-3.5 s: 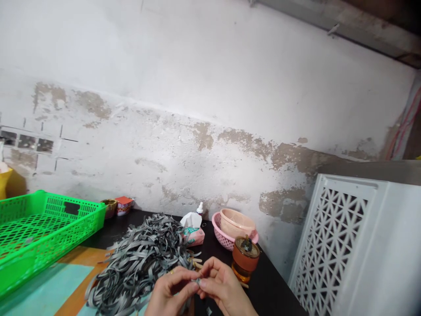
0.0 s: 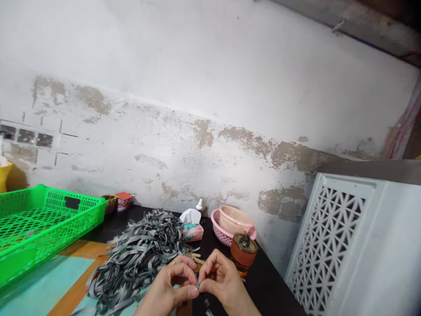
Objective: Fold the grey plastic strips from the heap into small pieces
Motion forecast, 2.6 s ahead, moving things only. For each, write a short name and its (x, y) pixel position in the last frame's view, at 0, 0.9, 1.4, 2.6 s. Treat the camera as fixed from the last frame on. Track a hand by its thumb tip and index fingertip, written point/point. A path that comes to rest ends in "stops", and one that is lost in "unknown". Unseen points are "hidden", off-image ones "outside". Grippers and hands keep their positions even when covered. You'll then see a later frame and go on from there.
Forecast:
left hand: (201, 292)/(195, 292) (198, 274)/(198, 286) (195, 286)/(195, 297) (199, 276)/(195, 281)
right hand: (196, 290)/(208, 276) (200, 278)/(209, 269) (197, 289)/(206, 274) (196, 285)/(195, 283)

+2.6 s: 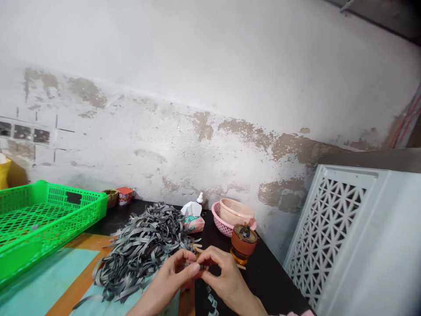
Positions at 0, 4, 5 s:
grey plastic strip: hidden (187, 276) (197, 281)
left hand: (200, 264)/(197, 269) (173, 275)/(176, 280) unknown
right hand: (198, 273)/(196, 271) (195, 283)/(189, 278) (200, 256)/(201, 263)

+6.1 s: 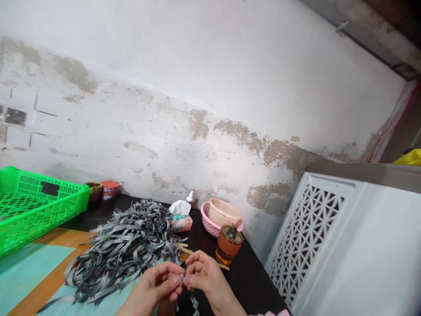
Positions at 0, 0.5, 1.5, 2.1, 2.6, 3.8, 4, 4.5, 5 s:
grey plastic strip: (182, 279) (181, 281) (181, 280) (182, 288) (182, 290) (178, 274) (181, 275) (180, 284) (184, 282)
left hand: (185, 275)/(185, 279) (184, 278)/(185, 280) (180, 275)/(180, 276) (183, 282)/(182, 286) (184, 284)/(183, 289) (177, 266)/(178, 268) (181, 275)/(185, 270) (186, 275)/(186, 289) (185, 280)/(183, 280)
right hand: (183, 283)/(187, 265) (179, 286)/(186, 268) (186, 283)/(183, 284) (183, 291)/(186, 285) (181, 295)/(187, 289) (183, 281)/(186, 280) (183, 281)/(187, 279) (177, 292)/(186, 276) (177, 285)/(182, 284)

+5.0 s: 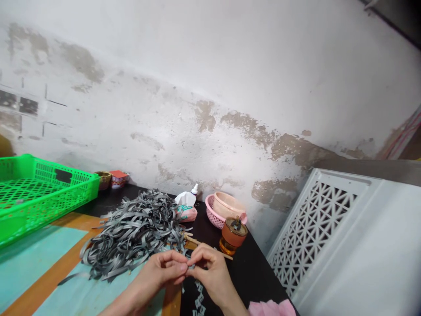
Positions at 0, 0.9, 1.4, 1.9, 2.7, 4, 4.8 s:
left hand: (190, 265)/(188, 265) (191, 271)/(187, 266) (190, 264)/(187, 265) (188, 266)/(189, 265) (188, 265)/(190, 268) (190, 269)/(190, 270) (188, 265)/(183, 273)
right hand: (183, 269)/(187, 269) (185, 270)/(186, 266) (184, 268)/(187, 264) (186, 270)/(195, 256) (187, 269)/(194, 257) (187, 269)/(197, 262) (185, 268)/(188, 266)

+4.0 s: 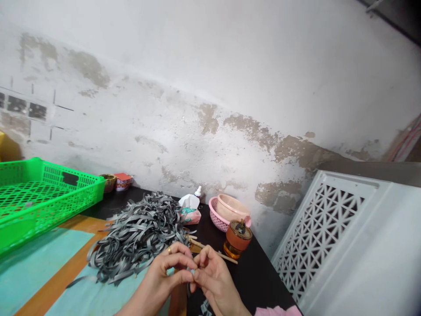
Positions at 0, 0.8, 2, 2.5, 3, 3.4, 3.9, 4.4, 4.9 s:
grey plastic strip: hidden hidden (193, 263) (193, 261) (204, 255) (205, 255) (193, 265) (188, 259) (191, 268)
left hand: (197, 273)/(196, 274) (195, 269)/(190, 277) (170, 230)/(165, 231) unknown
right hand: (195, 274)/(203, 266) (192, 272)/(194, 270) (205, 266)/(199, 263) (193, 271)/(190, 274) (208, 249)/(205, 250) (208, 251)/(205, 250) (195, 269)/(195, 263) (195, 260)/(196, 260) (189, 268)/(192, 266)

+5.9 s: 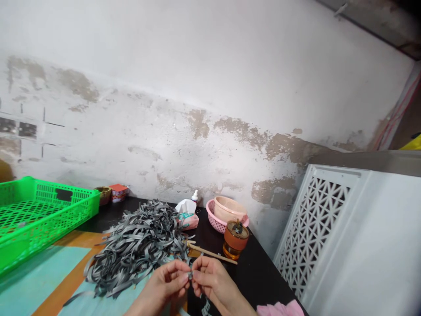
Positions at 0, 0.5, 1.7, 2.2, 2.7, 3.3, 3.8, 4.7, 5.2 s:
left hand: (192, 275)/(189, 275) (191, 274)/(190, 273) (189, 271)/(189, 272) (191, 277)/(190, 277) (194, 280)/(191, 284) (192, 277)/(191, 280) (186, 270)/(184, 269) (195, 282)/(193, 278) (196, 286)/(193, 285)
right hand: (192, 276)/(193, 272) (190, 277)/(191, 275) (192, 286)/(190, 269) (194, 283)/(195, 281) (191, 284)/(193, 281) (189, 281)/(192, 276) (194, 272)/(196, 274) (191, 279)/(192, 277) (190, 282)/(191, 285)

